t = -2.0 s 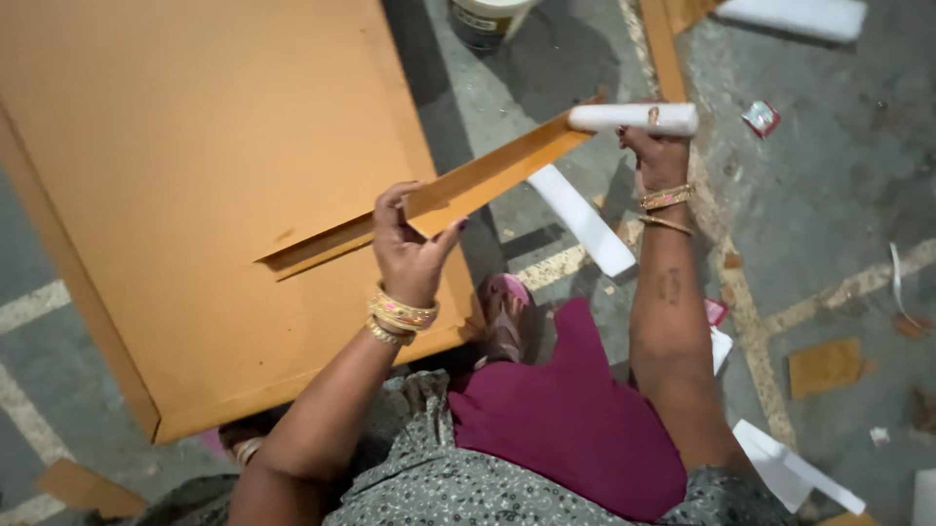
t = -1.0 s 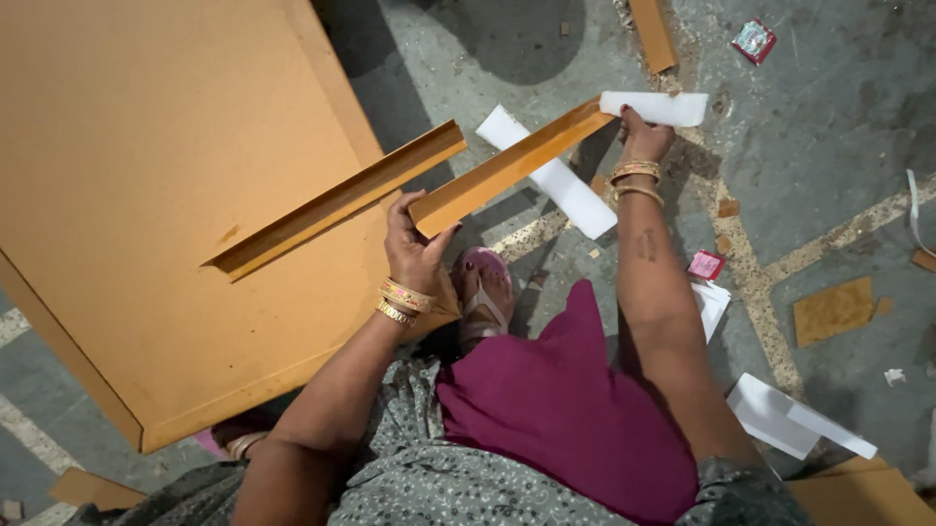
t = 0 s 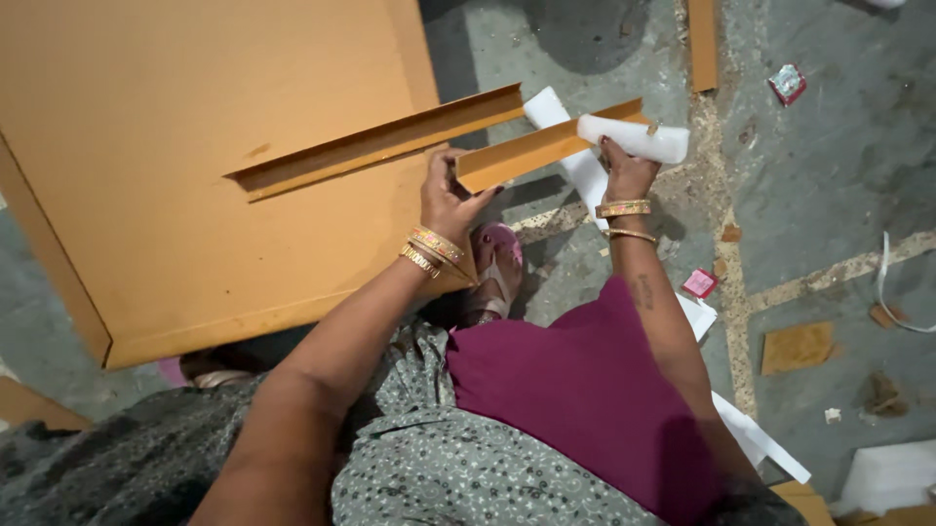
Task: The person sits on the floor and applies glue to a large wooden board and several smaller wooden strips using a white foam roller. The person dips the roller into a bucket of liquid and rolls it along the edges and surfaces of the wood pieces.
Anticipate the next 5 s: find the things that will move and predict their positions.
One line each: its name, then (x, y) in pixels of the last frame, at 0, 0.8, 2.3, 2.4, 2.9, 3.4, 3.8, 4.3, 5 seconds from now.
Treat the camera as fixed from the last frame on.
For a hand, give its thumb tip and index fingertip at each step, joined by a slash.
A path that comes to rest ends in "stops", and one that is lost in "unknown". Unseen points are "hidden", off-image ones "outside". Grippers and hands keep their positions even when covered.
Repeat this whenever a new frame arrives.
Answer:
brown folded cardboard strip: (546, 148) (535, 175) (546, 159) (541, 152) (515, 155) (517, 153) (524, 156) (507, 144) (525, 154)
white foam glue applicator: (633, 139) (549, 195) (484, 183) (495, 175) (628, 124) (673, 100) (660, 95) (508, 179) (648, 104)
left hand: (497, 186)/(467, 156) (486, 211)/(462, 180) (477, 205)/(453, 158) (471, 199)/(444, 157) (466, 195)/(439, 159) (458, 198)/(432, 161) (470, 203)/(446, 164) (458, 194)/(431, 157) (469, 195)/(449, 160)
right hand: (604, 140)/(632, 127) (517, 198)/(537, 183) (472, 183)/(462, 174) (485, 172)/(474, 168) (619, 120)/(625, 116) (647, 104)/(661, 98) (640, 105)/(649, 92) (509, 168)/(509, 159) (624, 105)/(644, 92)

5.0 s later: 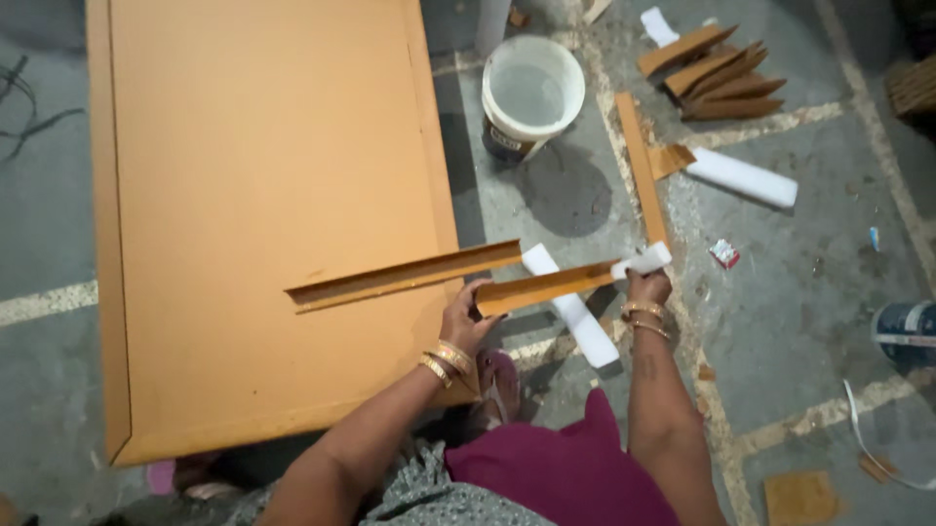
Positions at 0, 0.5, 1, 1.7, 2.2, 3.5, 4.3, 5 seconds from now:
brown folded cardboard strip: (553, 286) (549, 307) (566, 319) (555, 327) (565, 322) (547, 311) (546, 312) (544, 318)
white foam glue applicator: (642, 262) (600, 280) (526, 309) (570, 331) (543, 336) (593, 326) (673, 283) (635, 281)
left hand: (504, 313)/(491, 283) (508, 332)/(497, 299) (506, 347)/(496, 314) (507, 355)/(499, 317) (506, 354)/(497, 313) (498, 338)/(484, 306) (495, 342)/(479, 308) (499, 345)/(488, 310)
right hand: (623, 260)/(639, 253) (577, 296)/(588, 275) (507, 332)/(514, 315) (542, 344)/(542, 336) (527, 337)/(520, 334) (586, 322)/(589, 317) (649, 282)/(660, 277) (609, 295)/(619, 289)

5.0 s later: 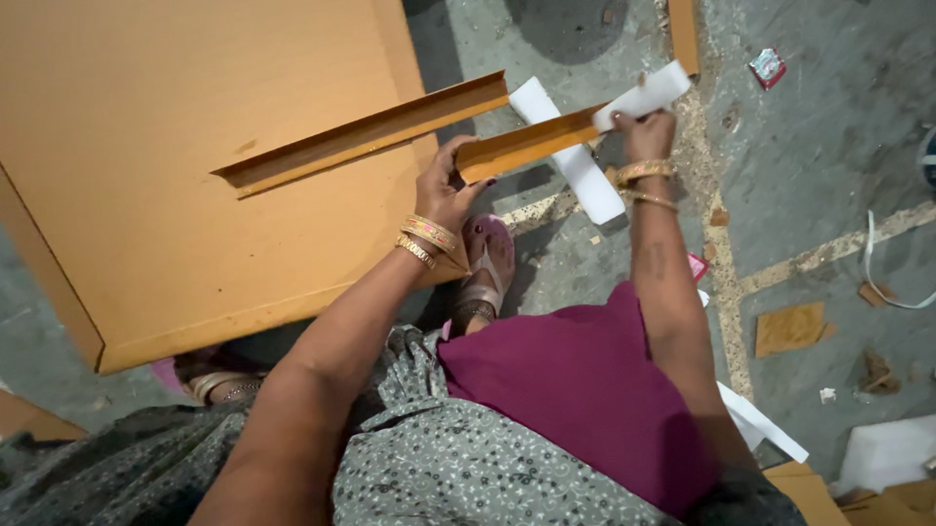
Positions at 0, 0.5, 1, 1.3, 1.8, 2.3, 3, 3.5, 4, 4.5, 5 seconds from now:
brown folded cardboard strip: (541, 140) (543, 150) (510, 153) (479, 139) (174, 225) (10, 334) (78, 311) (53, 346) (103, 327) (48, 308) (94, 290)
white foam glue applicator: (642, 96) (630, 143) (639, 146) (650, 141) (515, 328) stops
left hand: (492, 179)/(474, 139) (488, 188)/(474, 149) (461, 185)/(439, 150) (409, 197)/(374, 154) (137, 288)/(54, 256) (69, 347)/outside (78, 316)/(50, 314) (31, 352)/outside (75, 331)/(63, 323) (48, 329)/(8, 308) (103, 311)/(94, 304)
right hand: (612, 115)/(624, 107) (606, 150)/(611, 152) (625, 157)/(642, 121) (637, 157)/(652, 156) (286, 218)/(206, 133) (77, 354)/outside (121, 313)/(98, 299) (102, 355)/(41, 324) (130, 320)/(111, 315) (141, 328)/(100, 295) (180, 292)/(169, 285)

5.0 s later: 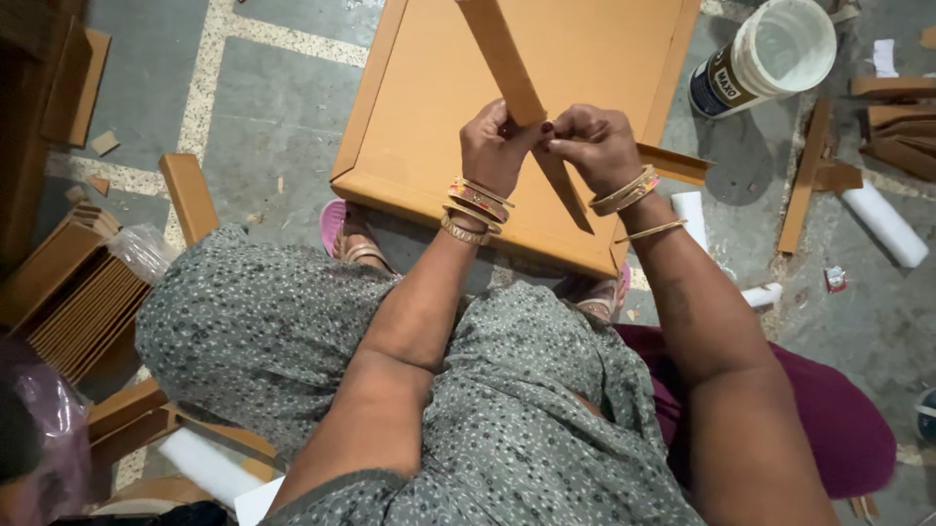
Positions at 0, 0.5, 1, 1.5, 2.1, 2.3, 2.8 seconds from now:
brown folded cardboard strip: (524, 105) (527, 92) (525, 97) (521, 85) (503, 90) stops
left hand: (543, 121)/(538, 113) (540, 114)/(528, 77) (544, 117)/(541, 107) (546, 118)/(537, 88) (533, 121)/(528, 112) (532, 113)/(525, 102) (524, 107)/(517, 95)
right hand: (552, 145)/(552, 136) (555, 162)/(545, 134) (554, 147)/(567, 144) (555, 163)/(546, 136) (546, 156)/(538, 132) (553, 179)/(542, 153) (545, 170)/(546, 157)

